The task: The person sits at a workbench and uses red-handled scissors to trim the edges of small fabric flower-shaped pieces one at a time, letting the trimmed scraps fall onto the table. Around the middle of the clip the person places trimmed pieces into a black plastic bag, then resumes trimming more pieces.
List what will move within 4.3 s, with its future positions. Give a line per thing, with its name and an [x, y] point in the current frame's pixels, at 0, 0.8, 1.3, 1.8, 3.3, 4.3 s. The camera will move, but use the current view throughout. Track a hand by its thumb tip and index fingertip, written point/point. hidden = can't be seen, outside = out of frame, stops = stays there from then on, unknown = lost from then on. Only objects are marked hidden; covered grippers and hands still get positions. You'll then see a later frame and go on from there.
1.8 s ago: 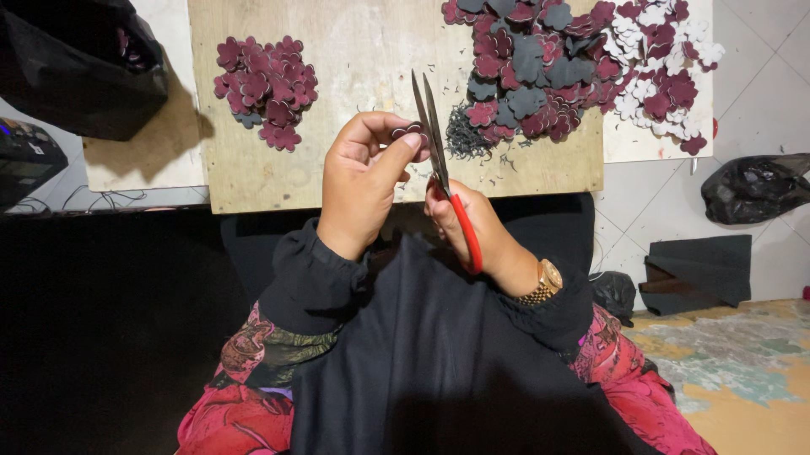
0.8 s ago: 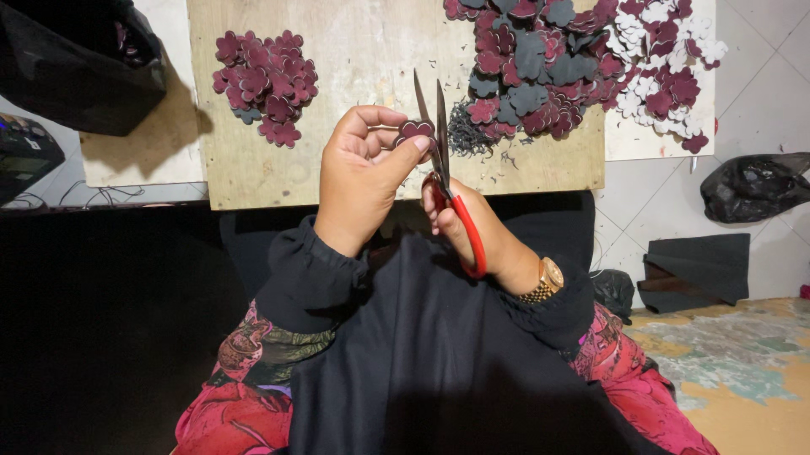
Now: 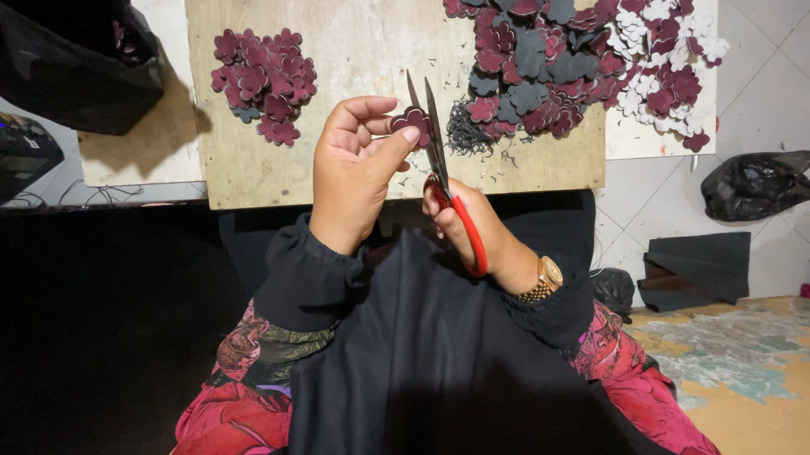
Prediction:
red-handled scissors: [443, 179] [451, 184] [459, 198] [463, 199] [457, 216] [470, 207]
maroon fabric flower: [411, 128] [423, 127] [439, 150] [444, 153] [443, 188] [454, 181]
left hand: [415, 132]/[396, 102] [416, 132]/[390, 97] [433, 161]/[415, 129] [441, 157]/[428, 134] [435, 191]/[425, 187] [451, 185]/[441, 190]
right hand: [450, 214]/[435, 210] [454, 215]/[443, 220] [459, 233]/[436, 229] [460, 228]/[439, 224] [452, 266]/[420, 212] [465, 251]/[433, 218]

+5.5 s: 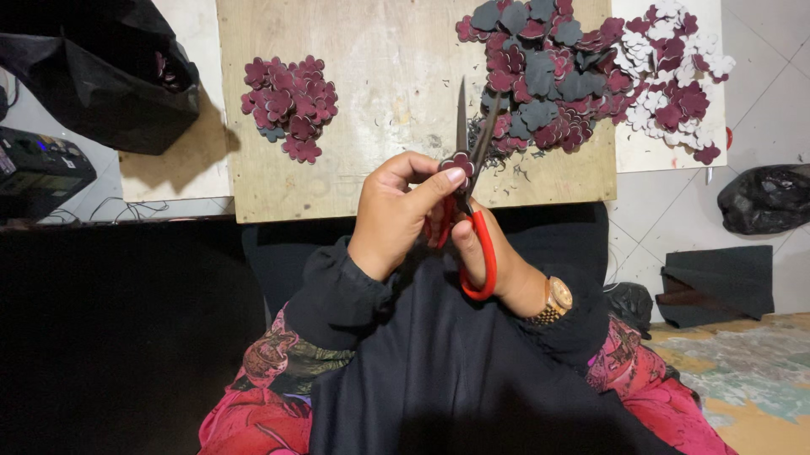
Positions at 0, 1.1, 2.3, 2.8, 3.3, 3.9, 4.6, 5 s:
maroon fabric flower: [457, 171] [456, 175] [436, 168] [427, 160] [417, 154] [413, 147] [412, 141] [412, 138]
left hand: [451, 174]/[446, 178] [447, 173]/[444, 176] [430, 160]/[428, 157] [421, 155]/[419, 146] [419, 156]/[409, 141] [413, 153]/[402, 130] [414, 148]/[395, 135] [411, 146]/[404, 132]
right hand: [464, 234]/[432, 215] [472, 236]/[441, 225] [465, 235]/[447, 234] [460, 230]/[448, 235] [454, 228]/[448, 237] [448, 228]/[447, 237] [449, 222]/[450, 236] [462, 215]/[452, 230]

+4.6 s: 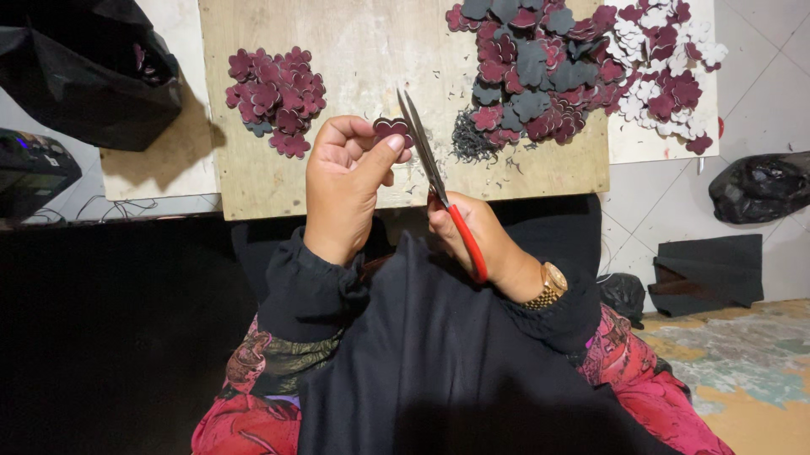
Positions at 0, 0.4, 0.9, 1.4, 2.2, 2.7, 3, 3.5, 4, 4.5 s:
maroon fabric flower: [392, 134] [392, 131] [405, 136] [418, 144] stops
left hand: [395, 140]/[375, 128] [392, 139]/[384, 125] [399, 143]/[387, 125] [412, 153]/[399, 132] [416, 157]/[402, 153] [413, 156]/[399, 154] [416, 157]/[401, 156] [416, 160]/[401, 158] [414, 157]/[401, 153] [405, 151]/[407, 139]
right hand: [434, 215]/[437, 230] [447, 207]/[438, 224] [441, 233]/[422, 218] [429, 238]/[414, 205] [441, 235]/[420, 213] [441, 233]/[420, 213] [449, 228]/[425, 218] [452, 240]/[423, 220] [453, 233]/[431, 223] [455, 230]/[434, 234]

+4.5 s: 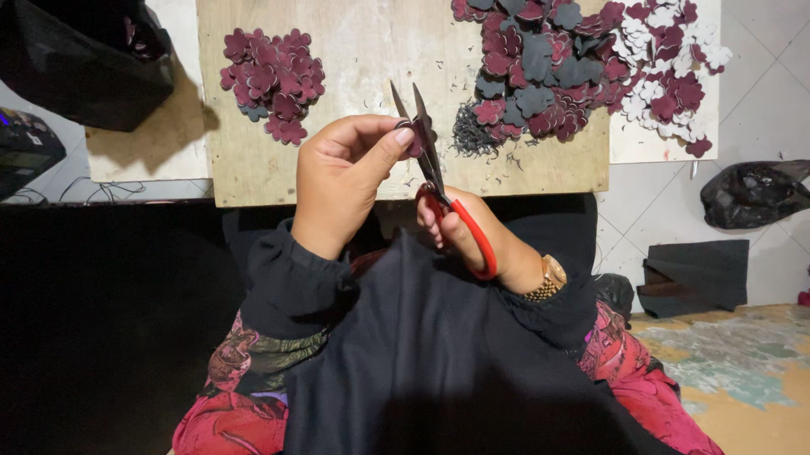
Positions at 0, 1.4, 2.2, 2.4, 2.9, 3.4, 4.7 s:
maroon fabric flower: [414, 136] [425, 159] [432, 165] [431, 170] [434, 166] [425, 164] [417, 160]
left hand: [401, 138]/[404, 126] [419, 164]/[414, 161] [427, 172]/[422, 164] [427, 170]/[424, 169] [429, 170]/[422, 177] [422, 167]/[415, 165] [414, 155]/[417, 149]
right hand: [449, 220]/[427, 225] [444, 243]/[413, 214] [458, 237]/[414, 212] [454, 241]/[416, 213] [453, 231]/[422, 215] [452, 227]/[427, 217] [442, 214]/[427, 221]

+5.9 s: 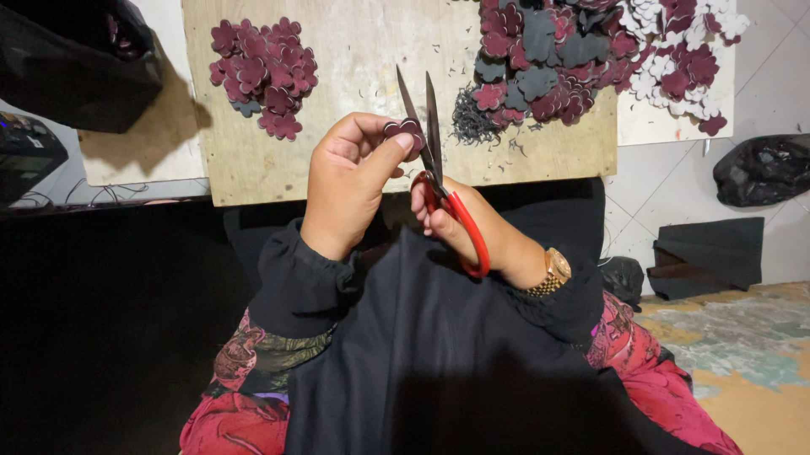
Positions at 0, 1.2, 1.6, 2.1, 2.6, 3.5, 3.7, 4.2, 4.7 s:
maroon fabric flower: [404, 136] [408, 136] [404, 133] [396, 127] [390, 126] [403, 136] [403, 135] [411, 145] [429, 147]
left hand: [402, 139]/[400, 130] [408, 140]/[402, 136] [403, 135]/[399, 128] [396, 130]/[386, 113] [388, 128]/[368, 101] [400, 139]/[375, 105] [397, 140]/[373, 104] [408, 149]/[396, 131] [420, 154]/[413, 148]
right hand: [433, 220]/[418, 210] [438, 213]/[421, 207] [442, 210]/[424, 210] [437, 208]/[424, 213] [434, 212]/[426, 220] [438, 224]/[423, 215] [438, 222]/[428, 219] [439, 228]/[420, 218] [456, 219]/[413, 190]

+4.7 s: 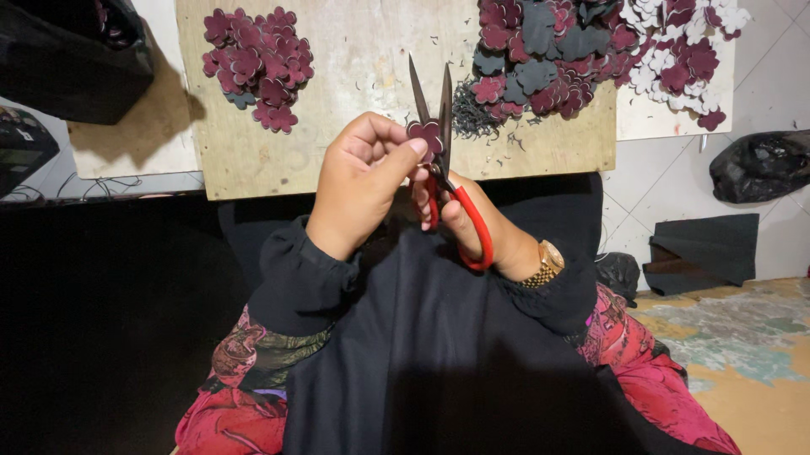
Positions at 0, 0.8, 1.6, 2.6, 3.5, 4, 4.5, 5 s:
maroon fabric flower: [425, 139] [428, 141] [416, 137] [395, 128] [387, 119] [393, 125] [397, 123] [390, 118]
left hand: [416, 146]/[410, 141] [422, 147]/[415, 151] [402, 135]/[398, 136] [386, 121]/[382, 117] [385, 122]/[380, 101] [392, 128]/[374, 103] [395, 126]/[377, 106] [387, 121]/[374, 106]
right hand: [453, 211]/[410, 183] [449, 202]/[424, 199] [445, 202]/[428, 206] [433, 196]/[429, 208] [437, 202]/[424, 206] [431, 212]/[420, 205] [432, 200]/[422, 204] [429, 203]/[422, 207]

